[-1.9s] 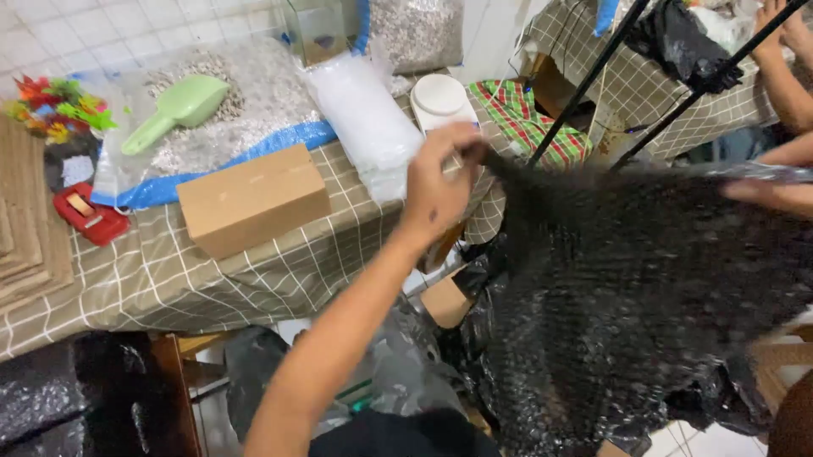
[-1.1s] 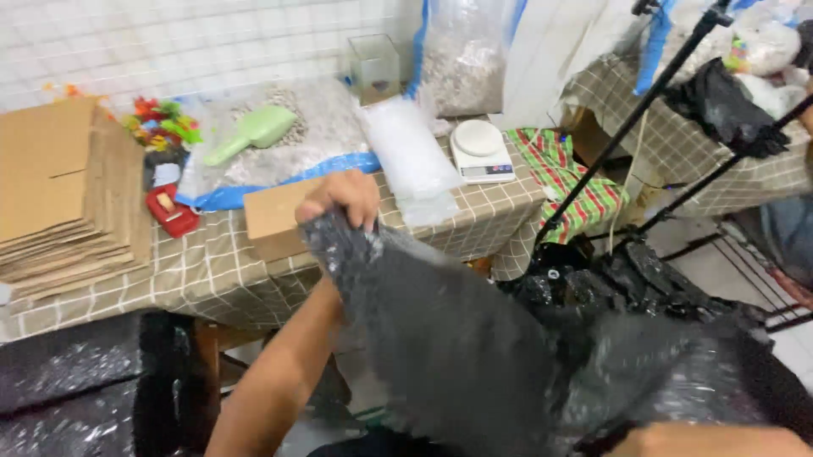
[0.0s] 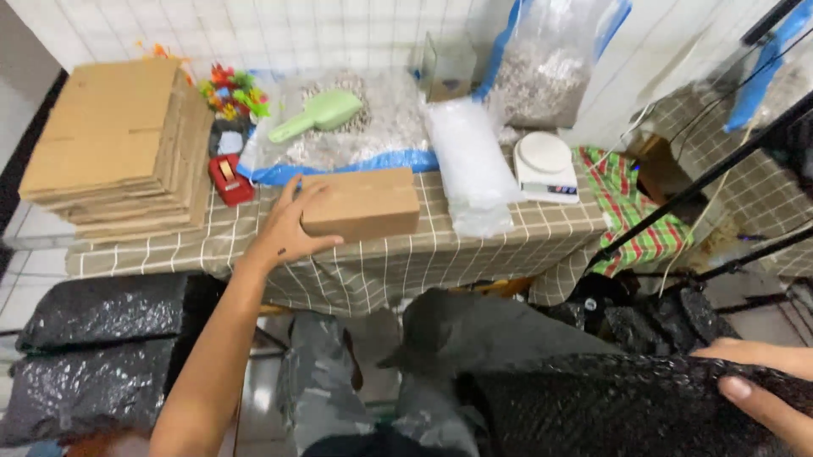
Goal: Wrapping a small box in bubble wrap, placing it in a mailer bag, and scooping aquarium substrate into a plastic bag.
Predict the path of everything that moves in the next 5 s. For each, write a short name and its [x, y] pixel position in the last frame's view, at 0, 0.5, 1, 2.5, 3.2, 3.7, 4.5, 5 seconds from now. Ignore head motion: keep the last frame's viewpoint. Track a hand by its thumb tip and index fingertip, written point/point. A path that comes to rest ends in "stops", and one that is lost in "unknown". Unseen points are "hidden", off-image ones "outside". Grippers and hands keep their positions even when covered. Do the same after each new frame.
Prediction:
small brown cardboard box: [360, 204] [357, 186] [138, 110] [352, 191] [317, 146] [285, 96] [330, 181] [334, 182]
black bubble wrap sheet: [597, 387] [506, 356] [392, 382] [361, 287] [349, 295] [348, 283] [344, 278] [344, 278]
left hand: [341, 242]/[326, 184] [335, 228]/[319, 183] [145, 205]/[61, 137] [334, 264]/[316, 214] [303, 221]/[272, 169] [274, 193]/[228, 132] [305, 237]/[272, 165] [279, 221]/[292, 198]
right hand: [715, 376]/[680, 368] [615, 359]/[581, 360] [323, 370]/[314, 411] [438, 194]/[442, 180] [404, 216]/[403, 200] [400, 208]/[395, 193] [397, 179]/[395, 165] [386, 221]/[397, 181]

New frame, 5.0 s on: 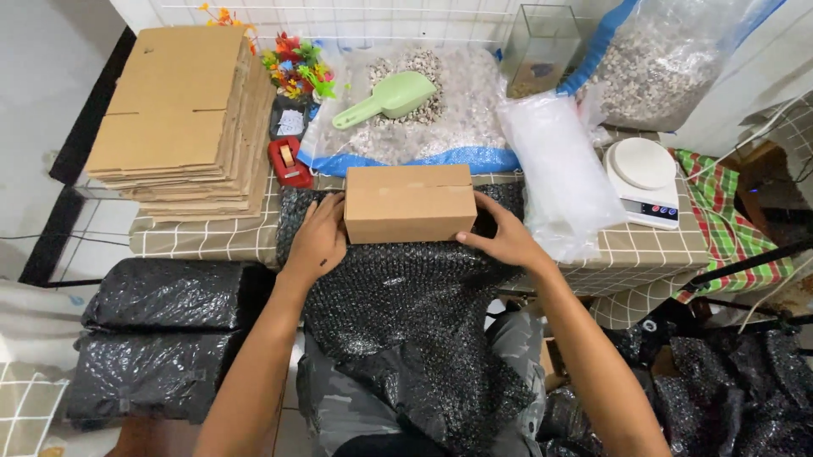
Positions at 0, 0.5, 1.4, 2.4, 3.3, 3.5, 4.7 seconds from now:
black bubble wrap sheet: [404, 311] [404, 311] [404, 311] [405, 292] [406, 298] [406, 299] [408, 276]
left hand: [337, 225]/[353, 201] [332, 193]/[341, 174] [338, 187]/[344, 171] [391, 216]/[380, 196] [391, 223]/[377, 208] [391, 225]/[377, 211] [383, 234]/[376, 164]
right hand: [454, 240]/[469, 194] [437, 246]/[453, 163] [447, 244]/[452, 172] [429, 214]/[439, 199] [430, 212]/[442, 200] [431, 211]/[442, 200] [430, 238]/[434, 167]

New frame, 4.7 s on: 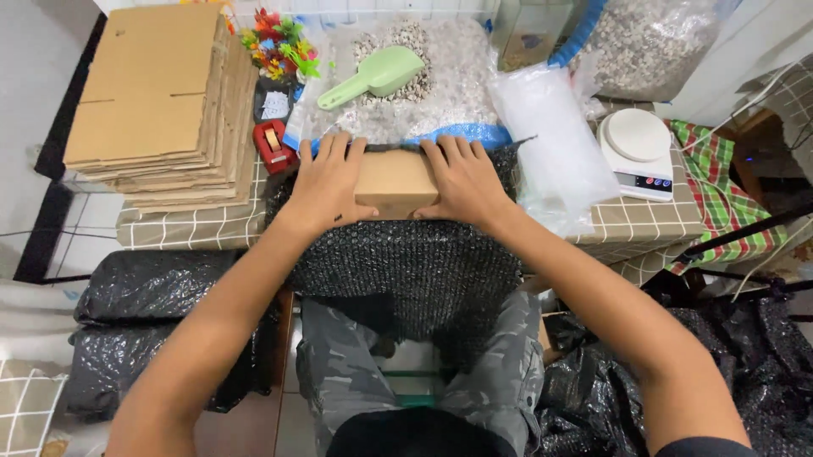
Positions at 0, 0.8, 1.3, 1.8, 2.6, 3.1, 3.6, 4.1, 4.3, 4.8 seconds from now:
small brown cardboard box: [395, 184] [401, 208] [402, 225] [397, 234] [400, 229] [402, 222] [404, 222] [403, 220] hidden hidden
black bubble wrap sheet: [400, 254] [396, 244] [393, 213] [391, 219] [399, 213] [400, 210] [402, 209] [401, 205] [399, 210] [394, 214]
left hand: [374, 213]/[363, 142] [362, 213]/[364, 172] [365, 223]/[370, 197] [377, 246]/[373, 212] [364, 225]/[366, 214] [368, 231]/[361, 179] [369, 223]/[359, 166] [366, 228]/[360, 172] [364, 226]/[361, 172] [365, 232]/[365, 201]
right hand: [423, 216]/[423, 142] [436, 200]/[427, 174] [418, 243]/[431, 206] [438, 220]/[442, 208] [441, 209]/[452, 205] [440, 220]/[451, 189] [429, 208]/[456, 199] [435, 230]/[438, 169] [440, 228]/[440, 169] [443, 230]/[444, 204]

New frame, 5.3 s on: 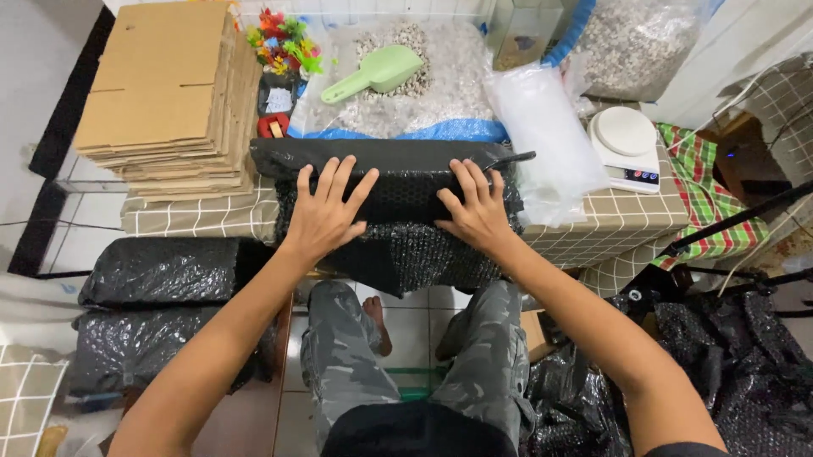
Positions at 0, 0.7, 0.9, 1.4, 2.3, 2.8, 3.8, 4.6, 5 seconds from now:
left hand: [359, 217]/[378, 174] [360, 225]/[380, 178] [364, 218]/[378, 175] [368, 216]/[373, 174] [385, 262]/[384, 236] [362, 254]/[367, 251] [372, 243]/[358, 245] [365, 250]/[358, 247] [374, 271]/[371, 274]
right hand: [438, 217]/[441, 195] [439, 211]/[442, 201] [442, 212]/[442, 201] [441, 209]/[434, 154] [437, 213]/[421, 141] [437, 214]/[421, 140] [396, 232]/[360, 159] [405, 227]/[366, 162] [405, 226]/[366, 162]

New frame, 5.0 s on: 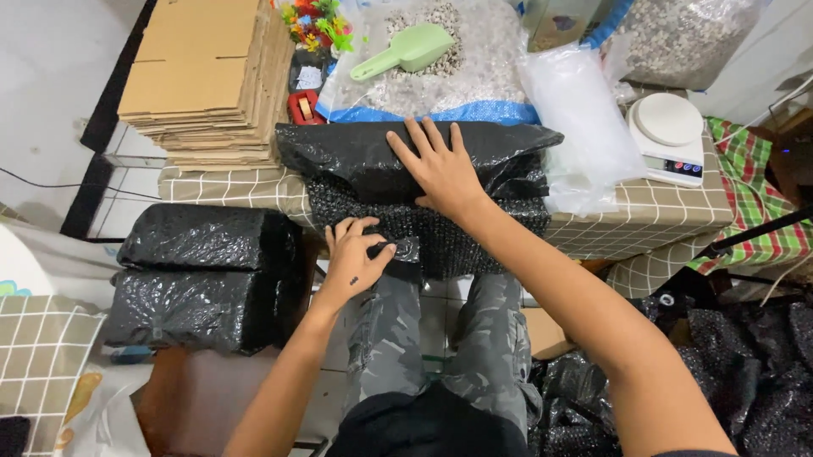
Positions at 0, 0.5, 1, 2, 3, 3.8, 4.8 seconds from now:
black bubble wrap sheet: [422, 188] [415, 199] [417, 191] [417, 189] [424, 185] [419, 193] [410, 201]
left hand: [392, 248]/[389, 251] [349, 297]/[331, 311] [386, 197]/[383, 183] [389, 203]/[409, 136] [390, 197]/[404, 127] [385, 202]/[405, 134] [397, 232]/[408, 190]
right hand: [425, 205]/[389, 136] [424, 208]/[389, 136] [447, 185]/[444, 101] [506, 197]/[471, 125] [553, 196]/[555, 196] [479, 210]/[455, 122] [432, 234]/[413, 175]

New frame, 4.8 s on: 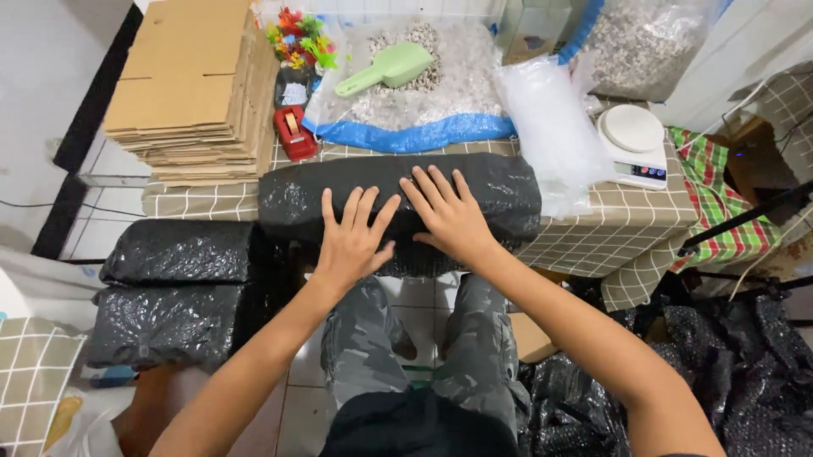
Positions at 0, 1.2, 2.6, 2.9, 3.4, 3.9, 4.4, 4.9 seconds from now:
black bubble wrap sheet: [400, 206] [406, 193] [404, 169] [405, 175] [404, 179] [403, 189] [408, 197] [407, 189]
left hand: [388, 237]/[399, 195] [395, 203]/[388, 126] [367, 198]/[385, 133] [366, 196]/[386, 141] [373, 210]/[391, 169] [386, 213]/[377, 165] [381, 211]/[370, 180] [381, 212]/[369, 162]
right hand: [422, 238]/[403, 181] [409, 202]/[416, 140] [424, 203]/[415, 124] [443, 205]/[418, 138] [444, 212]/[417, 163] [424, 223]/[416, 175] [420, 197]/[432, 174] [431, 202]/[433, 154]

